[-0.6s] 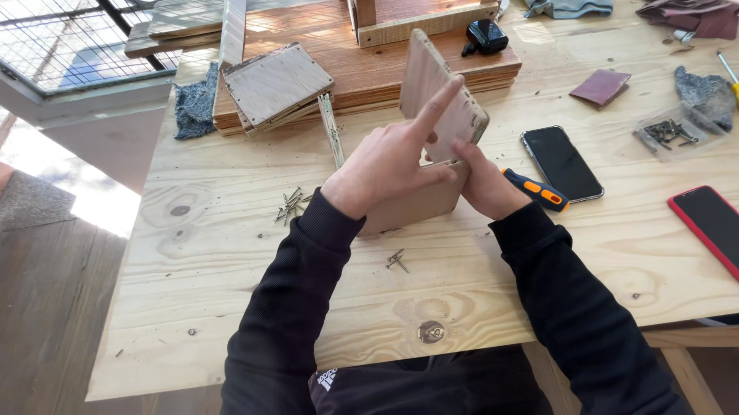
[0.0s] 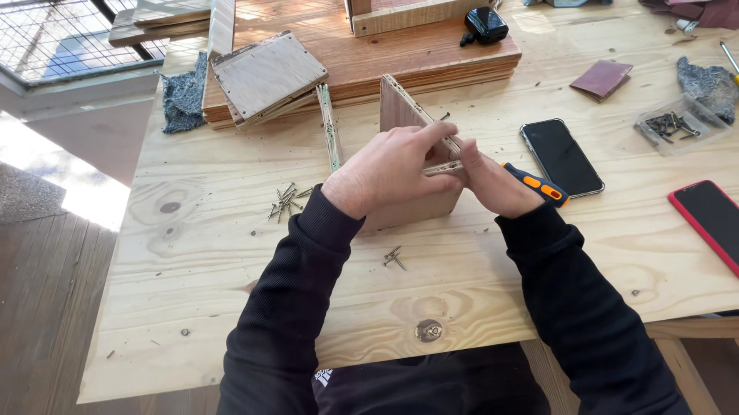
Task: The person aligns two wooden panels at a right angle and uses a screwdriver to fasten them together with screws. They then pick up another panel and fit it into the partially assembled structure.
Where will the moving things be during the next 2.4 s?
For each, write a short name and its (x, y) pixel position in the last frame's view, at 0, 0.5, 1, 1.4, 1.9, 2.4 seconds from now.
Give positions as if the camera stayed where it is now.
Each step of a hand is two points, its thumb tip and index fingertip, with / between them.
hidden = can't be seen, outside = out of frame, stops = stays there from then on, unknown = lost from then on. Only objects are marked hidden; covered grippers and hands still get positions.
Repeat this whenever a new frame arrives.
single plywood panel: (413, 116) (424, 112) (422, 105) (423, 105) (426, 106) (430, 104)
left hand: (453, 183)/(457, 132) (446, 187)/(461, 139) (441, 182)/(458, 128) (443, 191)/(462, 126) (445, 184)/(472, 127) (448, 176)/(470, 135)
right hand: (470, 143)/(428, 137) (443, 199)/(443, 187) (440, 184)/(443, 169) (442, 189)/(455, 129) (441, 185)/(455, 129) (441, 185)/(445, 160)

